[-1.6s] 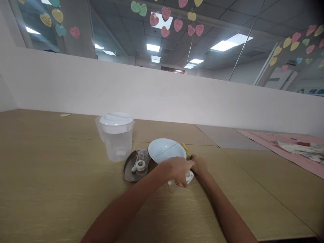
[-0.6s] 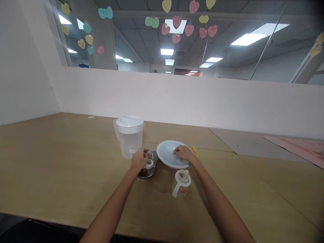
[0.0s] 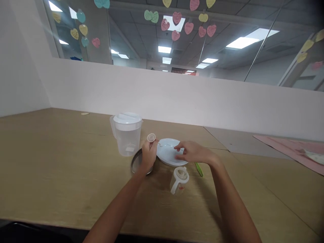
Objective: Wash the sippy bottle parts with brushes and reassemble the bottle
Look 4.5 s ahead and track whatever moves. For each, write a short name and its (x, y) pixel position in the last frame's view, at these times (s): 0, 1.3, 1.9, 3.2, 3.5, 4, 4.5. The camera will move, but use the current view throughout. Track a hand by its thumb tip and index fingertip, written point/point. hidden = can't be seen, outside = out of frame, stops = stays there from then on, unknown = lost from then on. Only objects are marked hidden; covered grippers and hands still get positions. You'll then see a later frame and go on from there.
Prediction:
thin wire straw brush: (170, 146) (182, 130) (181, 126) (175, 141) (173, 146) (170, 145) (170, 145)
clear silicone bottle nipple: (151, 138) (163, 150) (167, 151) (168, 151) (168, 151) (168, 151) (161, 146)
left hand: (156, 141)/(159, 143) (165, 151)/(168, 154) (166, 152)/(169, 155) (167, 152)/(171, 156) (168, 151)/(171, 156) (168, 151)/(173, 155) (164, 146)/(168, 147)
right hand: (177, 156)/(175, 150) (177, 133)/(178, 134) (177, 134)/(180, 124) (180, 132)/(178, 138) (180, 134)/(177, 136) (177, 137)/(173, 139) (164, 143)/(161, 145)

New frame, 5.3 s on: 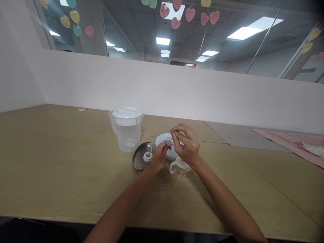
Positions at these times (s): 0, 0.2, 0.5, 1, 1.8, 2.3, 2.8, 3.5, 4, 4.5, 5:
thin wire straw brush: (172, 138) (173, 138) (178, 137) (215, 120) hidden hidden hidden (168, 148) (168, 148) hidden hidden
clear silicone bottle nipple: (170, 142) (171, 142) (173, 142) (168, 141) (169, 144) (175, 147) (171, 147) (176, 141) (177, 147) hidden hidden
white screw collar ring: (148, 157) (148, 157) (148, 157) (148, 157) (148, 157) (148, 157) (148, 157) hidden hidden (152, 145) (166, 141)
left hand: (168, 144)/(171, 148) (169, 144)/(172, 148) (170, 143)/(173, 149) (167, 142)/(170, 146) (170, 148)/(171, 151) (172, 152)/(173, 148) (185, 169)/(186, 154) (150, 148)/(152, 146) (149, 152)/(152, 146) (152, 146)/(153, 140) (163, 147)/(165, 145)
right hand: (175, 134)/(169, 137) (178, 135)/(172, 136) (188, 133)/(184, 133) (233, 111)/(228, 111) (174, 146)/(170, 143) (181, 151)/(179, 151) (172, 149)/(170, 149) (174, 143)/(174, 143) (179, 153)/(173, 148) (168, 151)/(165, 140) (165, 147)/(160, 139)

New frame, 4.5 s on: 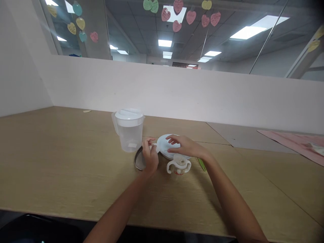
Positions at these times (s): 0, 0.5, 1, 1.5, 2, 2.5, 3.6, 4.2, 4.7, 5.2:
clear silicone bottle nipple: hidden hidden hidden hidden hidden (177, 137) (185, 149) (185, 150) (185, 152) (183, 155)
white screw collar ring: (153, 145) (167, 142) (171, 141) (172, 139) (178, 140) (178, 134) (185, 153) (185, 156) (184, 158) (182, 161)
left hand: (153, 146)/(154, 141) (164, 147)/(166, 146) (166, 146)/(165, 145) (168, 145)/(169, 146) (172, 146)/(172, 150) (171, 149)/(171, 145) (185, 162)/(184, 156) (186, 163)/(184, 157) (186, 164)/(184, 157) (189, 173)/(180, 151)
right hand: (169, 152)/(166, 141) (166, 148)/(161, 140) (168, 148)/(166, 139) (167, 141)/(169, 140) (171, 140)/(174, 139) (174, 136)/(175, 137) (184, 154)/(179, 152) (187, 156)/(181, 152) (187, 157)/(181, 153) (188, 159)/(178, 160)

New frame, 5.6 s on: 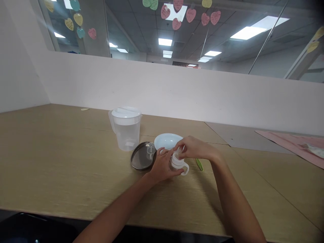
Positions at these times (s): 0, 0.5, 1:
right hand: (180, 157)/(175, 156) (175, 154)/(174, 149) (173, 149)/(175, 150)

